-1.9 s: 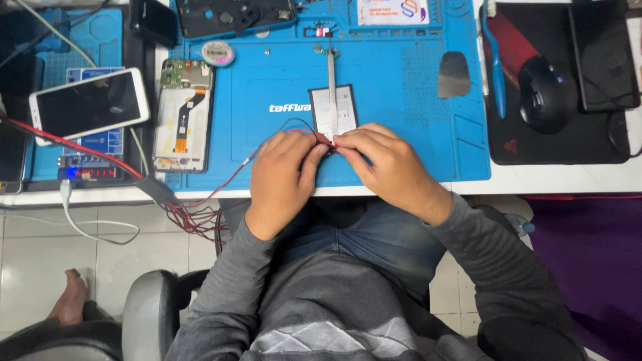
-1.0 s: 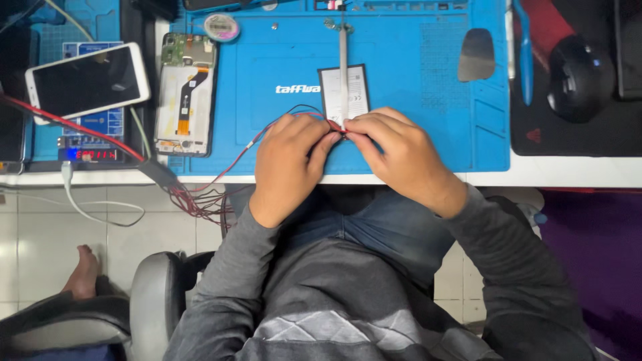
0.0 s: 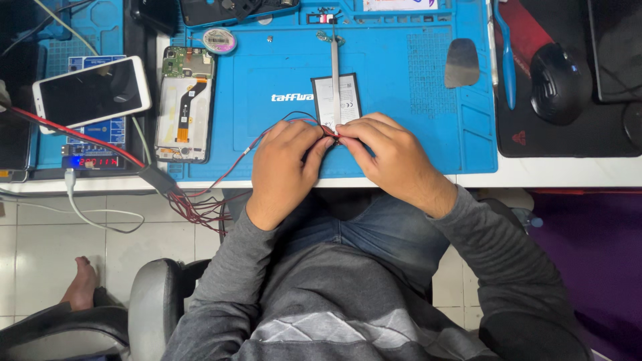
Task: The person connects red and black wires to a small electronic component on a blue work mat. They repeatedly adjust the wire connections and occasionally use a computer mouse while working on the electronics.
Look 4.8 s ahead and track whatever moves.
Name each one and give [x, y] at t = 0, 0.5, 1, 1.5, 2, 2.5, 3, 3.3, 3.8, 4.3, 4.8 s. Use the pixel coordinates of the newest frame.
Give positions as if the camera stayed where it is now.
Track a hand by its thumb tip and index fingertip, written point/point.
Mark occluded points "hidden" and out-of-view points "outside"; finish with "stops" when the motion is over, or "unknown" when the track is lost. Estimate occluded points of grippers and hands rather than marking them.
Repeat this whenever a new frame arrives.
red and black test lead cable with clips: [247, 150] [246, 151] [246, 150] [245, 159] [247, 169] [248, 166] [250, 167] [250, 168] [253, 164] [249, 170] [250, 174]
left hand: [331, 141]/[324, 135] [331, 141]/[324, 135] [330, 141]/[325, 135] [331, 155]/[326, 146] [333, 162]/[328, 153] stops
right hand: [342, 142]/[341, 130] [344, 141]/[344, 131] [343, 142]/[342, 131] [344, 155]/[341, 143] [345, 159]/[345, 148] [348, 157]/[349, 148] stops

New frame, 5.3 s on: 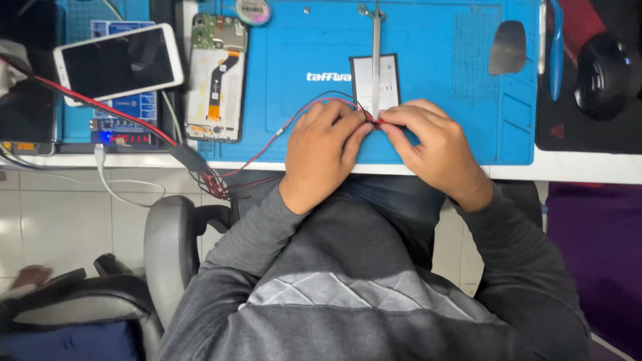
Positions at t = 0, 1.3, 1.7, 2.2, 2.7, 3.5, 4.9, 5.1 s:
red and black test lead cable with clips: [279, 131] [267, 119] [271, 120] [274, 113] [264, 118] [151, 173] [334, 42] [336, 42]
left hand: [366, 125]/[362, 115] [359, 117]/[355, 110] [361, 120]/[357, 113] [365, 117]/[362, 110] [327, 131]/[326, 120] outside [344, 113]/[339, 105] [347, 115]/[339, 105]
right hand: [384, 122]/[386, 111] [381, 113]/[387, 109] [384, 114]/[390, 109] [384, 117]/[388, 107] [380, 111]/[385, 103] [335, 119]/[341, 118] [374, 112]/[375, 105] [373, 111]/[376, 106]

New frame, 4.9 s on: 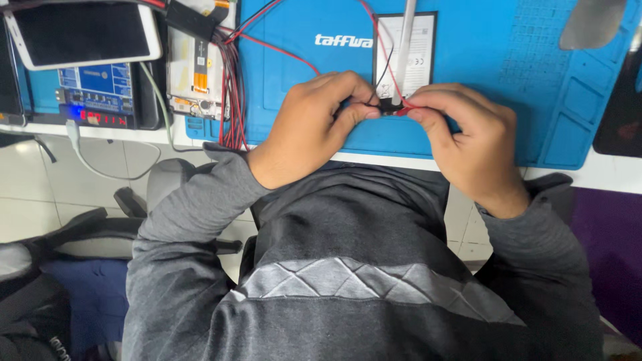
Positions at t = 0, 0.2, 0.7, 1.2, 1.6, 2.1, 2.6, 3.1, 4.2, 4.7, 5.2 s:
red and black test lead cable with clips: [367, 8] [370, 9] [360, 1] outside outside outside outside outside outside stops
left hand: [374, 109]/[367, 98] [377, 111]/[367, 99] [383, 113]/[375, 100] [398, 111]/[392, 94] [398, 118]/[395, 100] [397, 122]/[396, 105] [385, 128]/[382, 110] [389, 126]/[387, 112] [393, 122]/[389, 107] [392, 124]/[389, 107] [381, 109]/[377, 98]
right hand: [413, 106]/[415, 98] [412, 105]/[417, 100] [409, 107]/[410, 101] [419, 103]/[416, 92] [418, 110]/[417, 95] [417, 109]/[426, 98] [406, 110]/[418, 98] [426, 110]/[434, 96] [416, 117]/[414, 102] [411, 119]/[412, 100] [409, 120]/[412, 102]

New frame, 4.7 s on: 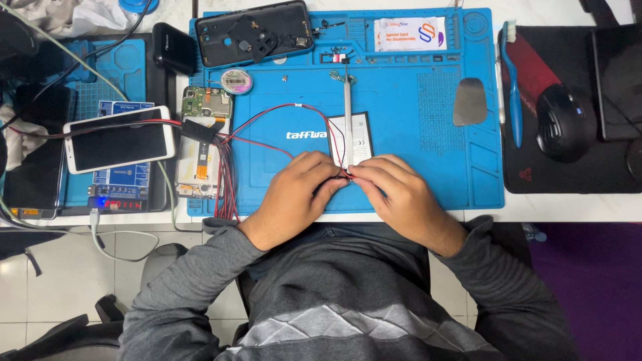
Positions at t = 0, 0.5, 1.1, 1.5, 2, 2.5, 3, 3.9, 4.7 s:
red and black test lead cable with clips: [298, 105] [298, 106] [296, 113] [312, 116] [297, 106] [297, 107] stops
left hand: [344, 186]/[340, 175] [334, 176]/[331, 169] [336, 186]/[331, 175] stops

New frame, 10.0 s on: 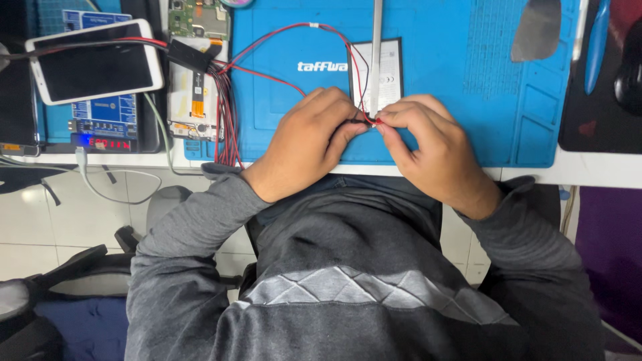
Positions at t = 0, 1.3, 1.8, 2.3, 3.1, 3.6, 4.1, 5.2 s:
red and black test lead cable with clips: [313, 25] [337, 38] [303, 22] [341, 53] [299, 26] [297, 24] [304, 26] [312, 29]
left hand: [364, 131]/[356, 119] [358, 131]/[350, 118] [354, 133]/[347, 119] [357, 136]/[347, 124] [355, 137]/[346, 120] [353, 139]/[346, 123] [359, 140]/[354, 128] [361, 146]/[360, 130]
right hand: [383, 127]/[390, 118] [376, 125]/[385, 120] [373, 123]/[382, 118] [386, 124]/[396, 122] [376, 126]/[381, 123] [372, 129]/[379, 125] [376, 135]/[383, 129] [375, 138]/[384, 133]

